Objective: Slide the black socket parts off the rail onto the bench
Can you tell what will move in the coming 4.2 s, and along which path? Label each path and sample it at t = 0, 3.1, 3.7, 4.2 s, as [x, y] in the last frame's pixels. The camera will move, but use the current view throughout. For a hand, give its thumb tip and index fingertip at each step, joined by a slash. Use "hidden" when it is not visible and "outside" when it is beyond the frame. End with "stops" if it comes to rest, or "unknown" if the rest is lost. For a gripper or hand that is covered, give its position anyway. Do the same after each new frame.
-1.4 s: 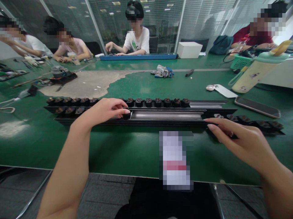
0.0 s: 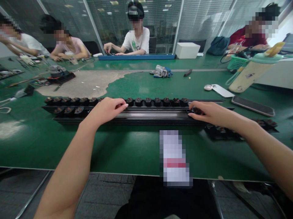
black socket part: [196, 111] [218, 145] stops
black socket part: [79, 112] [112, 113] [157, 112] [162, 111]
left hand: [127, 106]/[125, 109] [117, 109]/[109, 113] [150, 112]/[154, 110] [140, 110]/[137, 114]

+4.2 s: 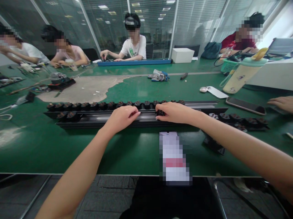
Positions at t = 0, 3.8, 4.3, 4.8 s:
black socket part: [160, 113] [249, 145] stops
black socket part: [72, 116] [99, 117] [106, 117] [129, 117]
left hand: [139, 113]/[137, 116] [96, 113]/[92, 114] [105, 114]/[100, 119] [131, 114]/[123, 121]

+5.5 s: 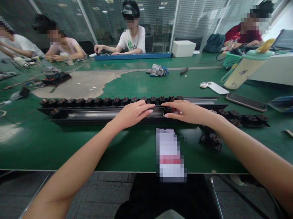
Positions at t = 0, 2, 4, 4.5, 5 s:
black socket part: [168, 111] hidden [254, 135] stops
black socket part: [55, 113] [55, 113] [70, 115] [123, 113] [163, 110]
left hand: [150, 111]/[153, 107] [143, 111]/[140, 110] [76, 112]/[71, 108] [125, 117]/[125, 109] [166, 109]/[167, 106]

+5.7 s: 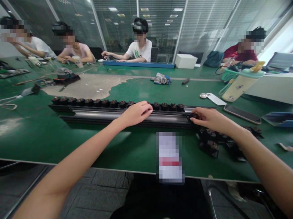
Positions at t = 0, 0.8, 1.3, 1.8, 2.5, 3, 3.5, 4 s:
black socket part: [195, 117] [235, 133] [262, 144] stops
black socket part: [180, 108] [180, 108] [180, 108] [180, 108] [181, 105] [182, 106] [192, 106] [207, 106]
left hand: [151, 111]/[151, 113] [137, 106]/[137, 106] [129, 101]/[128, 103] [139, 108]/[139, 106] [141, 110]/[140, 101] [139, 109]/[138, 102] stops

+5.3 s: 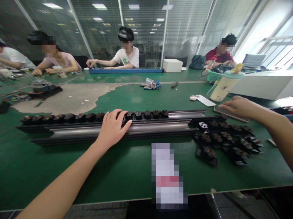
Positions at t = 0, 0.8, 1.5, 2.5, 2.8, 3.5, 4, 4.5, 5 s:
black socket part: [165, 114] [165, 114] [176, 114] [215, 111] [219, 113] [213, 113] [214, 114] [215, 118] [215, 118]
black socket part: [156, 114] [156, 114] [156, 114] [156, 114] [156, 114] [156, 114] [156, 114] [155, 115] [169, 113]
right hand: [215, 108]/[219, 109] [164, 117]/[163, 113] [175, 116]/[173, 112] [211, 113]/[208, 110] [221, 113]/[217, 109] [215, 115]/[212, 111] [165, 110]/[165, 107] [154, 116]/[153, 115] [166, 115]/[165, 114]

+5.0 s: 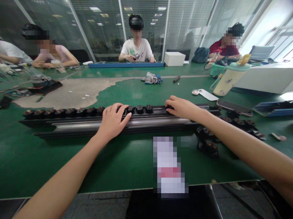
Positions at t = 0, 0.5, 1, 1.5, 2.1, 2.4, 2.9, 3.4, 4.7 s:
black socket part: [170, 108] [195, 106] [210, 105] [220, 106] [210, 99] [213, 102] [214, 105] stops
black socket part: [149, 109] [149, 109] [149, 109] [149, 109] [149, 109] [149, 109] [149, 109] [149, 109] [180, 107]
right hand: [168, 109]/[166, 108] [192, 108]/[190, 106] [207, 107]/[204, 106] [220, 108]/[216, 106] [209, 101]/[206, 99] [212, 103]/[208, 102] [158, 107]/[152, 105] [148, 111]/[146, 108] [176, 108]/[176, 106]

